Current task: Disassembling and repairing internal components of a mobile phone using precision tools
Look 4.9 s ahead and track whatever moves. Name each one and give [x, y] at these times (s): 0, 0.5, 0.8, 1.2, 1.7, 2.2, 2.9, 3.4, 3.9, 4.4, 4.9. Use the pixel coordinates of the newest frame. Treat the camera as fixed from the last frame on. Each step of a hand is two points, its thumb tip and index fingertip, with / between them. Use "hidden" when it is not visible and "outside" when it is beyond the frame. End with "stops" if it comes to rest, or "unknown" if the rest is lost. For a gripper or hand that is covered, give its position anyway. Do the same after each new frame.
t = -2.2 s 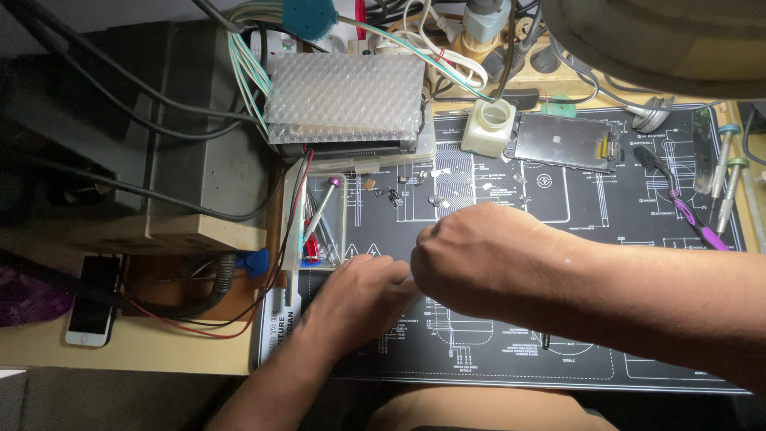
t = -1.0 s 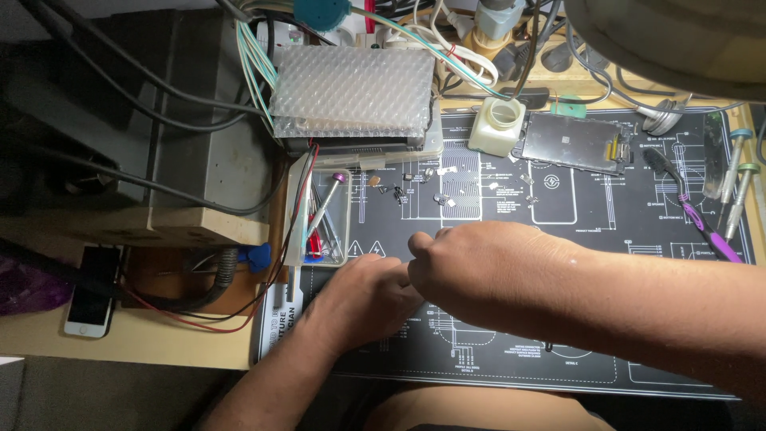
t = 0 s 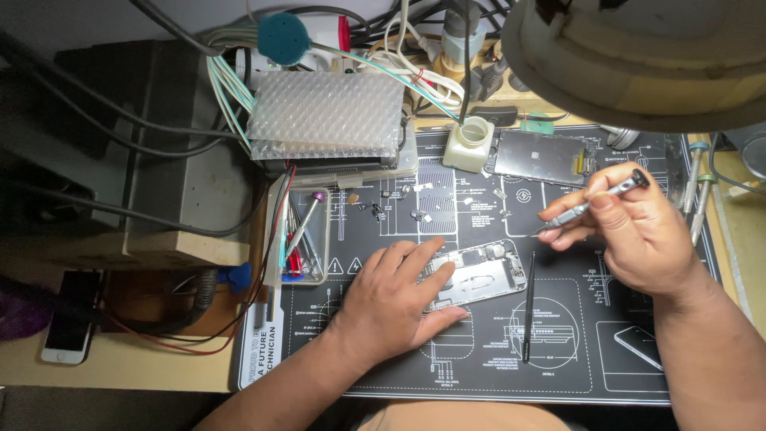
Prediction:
silver precision screwdriver: [591, 204] [591, 208] [615, 201] [583, 205] [558, 197] [546, 196] [544, 243] [538, 247] [540, 249] [547, 248] [517, 268]
opened phone chassis: [474, 274] [477, 271] [478, 271] [478, 271] [482, 277] [479, 277] [465, 260] stops
left hand: [466, 313]/[447, 270] [467, 305]/[450, 264] [466, 304]/[452, 264] [466, 304]/[452, 267] [467, 309]/[455, 271] [465, 310]/[453, 271] [451, 294]/[463, 247] [452, 292]/[465, 244] [452, 294]/[463, 244] [466, 293]/[465, 245] [456, 278]/[464, 250]
right hand: [597, 196]/[593, 198] [565, 230]/[557, 215] [580, 216]/[575, 205] [552, 215]/[548, 202] [530, 204]/[525, 198] [523, 201]/[518, 190] [517, 249]/[506, 239] [514, 253]/[503, 243] [515, 253]/[504, 243] [517, 255]/[509, 251] [492, 278]/[482, 277]

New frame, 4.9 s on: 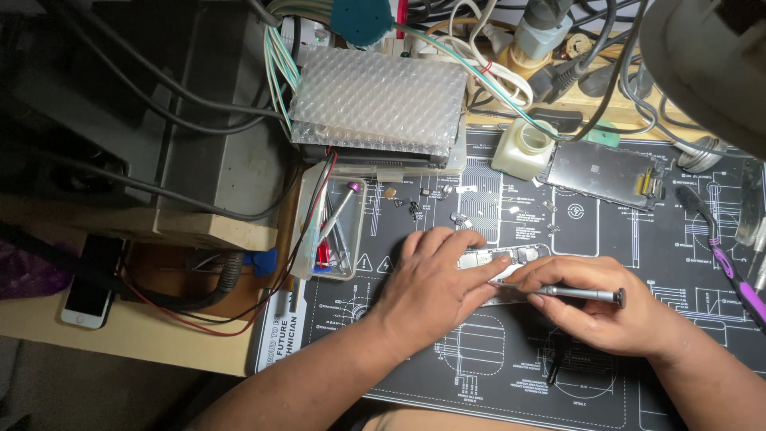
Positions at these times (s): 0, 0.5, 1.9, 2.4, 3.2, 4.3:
silver precision screwdriver: [567, 292] [578, 288] [605, 274] [603, 275] [601, 277] hidden
opened phone chassis: [498, 273] [501, 273] [507, 273] [506, 272] [509, 274] [534, 286]
left hand: [492, 291]/[507, 263] [498, 286]/[506, 262] [510, 298]/[507, 259] [509, 301]/[506, 260] [514, 284]/[504, 263] [516, 255]/[504, 274]
right hand: [537, 299]/[525, 296] [547, 297]/[533, 290] [570, 274]/[563, 274] [571, 276]/[557, 271] [569, 280]/[558, 274] [549, 281]/[536, 250]

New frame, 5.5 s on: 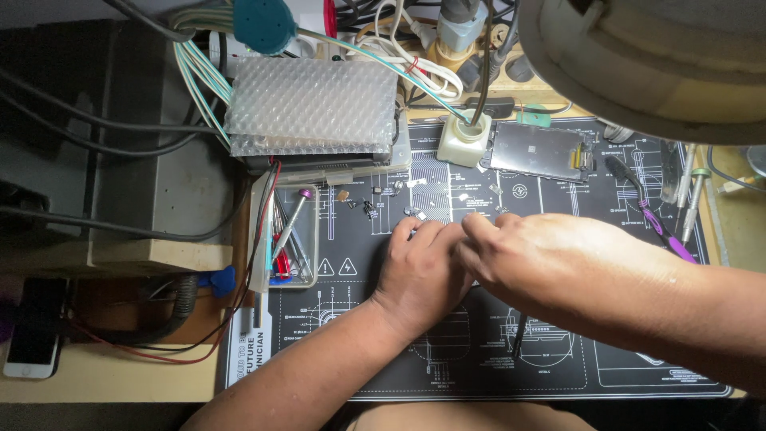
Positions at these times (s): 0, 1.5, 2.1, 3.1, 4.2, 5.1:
silver precision screwdriver: hidden hidden [562, 173] [562, 190] [538, 221] [534, 226]
left hand: [472, 249]/[464, 256] [471, 256]/[456, 263] [483, 272]/[459, 256] [480, 263]/[459, 253] [460, 260]/[465, 244] [460, 260]/[464, 245]
right hand: [493, 268]/[490, 266] [531, 257]/[530, 265] [548, 183]/[566, 169] [542, 203]/[561, 188] [520, 230]/[527, 225] [512, 236]/[520, 228]

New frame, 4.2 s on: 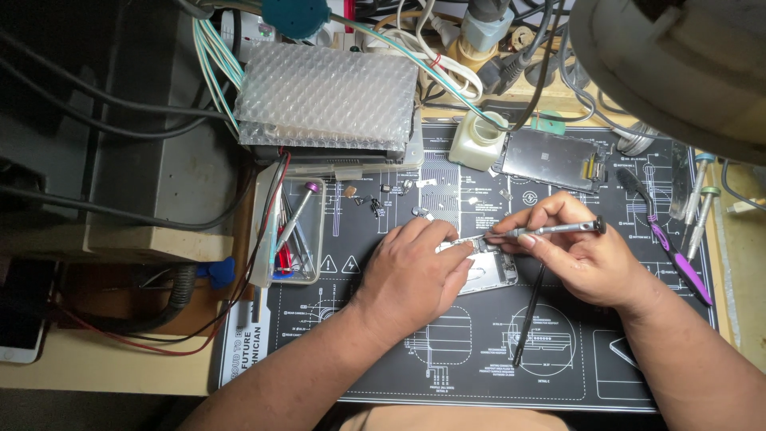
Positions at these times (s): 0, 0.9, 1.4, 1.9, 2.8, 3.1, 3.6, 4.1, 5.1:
silver precision screwdriver: [548, 230] [544, 234] [499, 242] hidden hidden hidden hidden [524, 238] [566, 235]
left hand: [466, 264]/[472, 248] [466, 265]/[471, 249] [464, 266]/[455, 265] [469, 265]/[463, 261] [466, 262]/[462, 260] [466, 257]/[444, 266] [463, 266]/[460, 257] [451, 270]/[466, 241] [470, 271]/[490, 224]
right hand: [529, 238]/[536, 234] [521, 243]/[529, 236] [486, 253]/[484, 237] [526, 249]/[537, 254] [511, 247]/[500, 246] [515, 242]/[504, 242] [522, 246]/[511, 249] [550, 260]/[538, 238] [593, 243]/[579, 232]

